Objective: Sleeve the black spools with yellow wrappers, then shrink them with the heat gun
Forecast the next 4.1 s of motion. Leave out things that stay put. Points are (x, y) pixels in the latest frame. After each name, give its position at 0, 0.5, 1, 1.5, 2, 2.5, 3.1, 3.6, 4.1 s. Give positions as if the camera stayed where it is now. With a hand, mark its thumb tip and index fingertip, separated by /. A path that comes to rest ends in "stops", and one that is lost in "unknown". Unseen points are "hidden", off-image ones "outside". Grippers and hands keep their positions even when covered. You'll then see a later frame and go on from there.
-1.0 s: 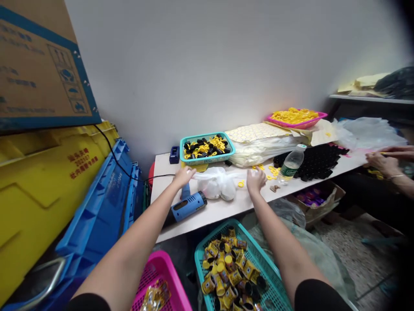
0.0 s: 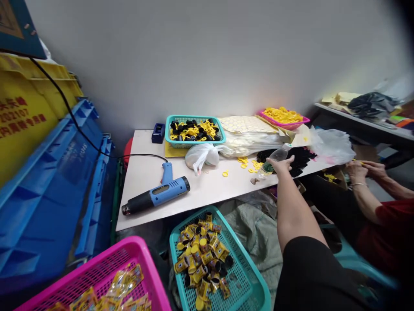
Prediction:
clear water bottle with green label: (272, 163) (240, 157) (221, 162) (209, 175) stops
right hand: (269, 159)/(294, 156) (235, 156)/(255, 146) (210, 166)/(230, 152) outside outside outside outside outside outside

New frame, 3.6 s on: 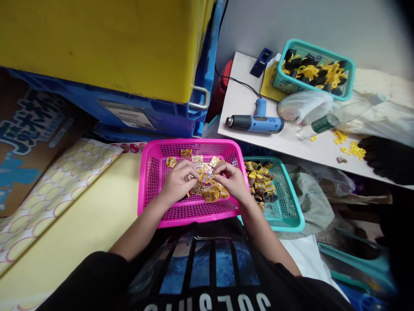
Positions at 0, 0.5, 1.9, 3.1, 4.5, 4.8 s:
black spool with yellow cap: hidden hidden (208, 164) (217, 180) hidden hidden
yellow wrapper sleeve: (205, 176) (204, 175) (176, 165) (207, 178) hidden hidden
left hand: (195, 176)/(197, 179) (201, 179)/(203, 182) (178, 166)/(175, 163) (218, 184)/(215, 175) (206, 203)/(212, 183) (205, 181)/(207, 175)
right hand: (212, 176)/(215, 176) (211, 170)/(209, 179) (211, 170)/(210, 157) (221, 174)/(204, 173) (265, 190)/(268, 185) (244, 179)/(243, 167)

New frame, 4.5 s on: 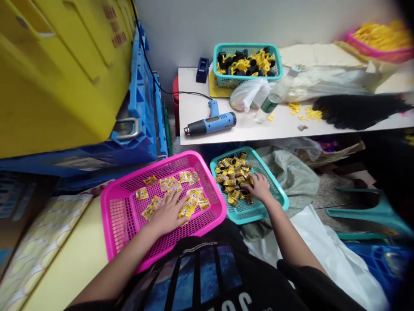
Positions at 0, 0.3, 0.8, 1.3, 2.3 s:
bunch of yellow wrappers: (178, 199) (184, 203) (177, 205) (175, 210) (174, 210)
left hand: (187, 218)/(189, 196) (177, 198)/(179, 190) (191, 193)/(193, 182) (174, 210)/(180, 202) (169, 224)/(175, 220)
right hand: (245, 182)/(247, 176) (211, 182)/(210, 170) (207, 187)/(207, 181) (206, 186)/(205, 183) (205, 186)/(204, 184)

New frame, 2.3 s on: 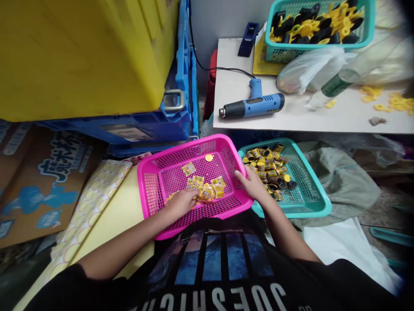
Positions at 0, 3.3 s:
pink basket of wrappers: (194, 183) (119, 184)
teal basket of sleeved spools: (283, 179) (329, 206)
left hand: (195, 200)/(200, 198) (212, 187)/(206, 172)
right hand: (236, 172)/(234, 170) outside/(408, 200)

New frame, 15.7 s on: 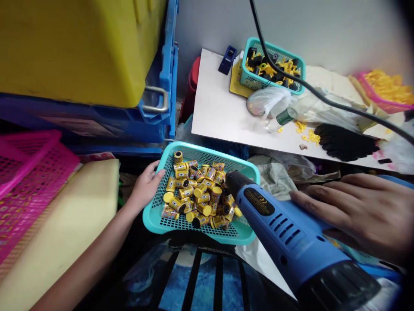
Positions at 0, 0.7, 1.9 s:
blue heat gun: (291, 238) (284, 227) (271, 230)
left hand: (166, 169)/(164, 162) (168, 167)/(166, 160) (170, 156)/(166, 155)
right hand: (322, 205)/(291, 197) (314, 198)/(284, 190) (298, 213)/(271, 195)

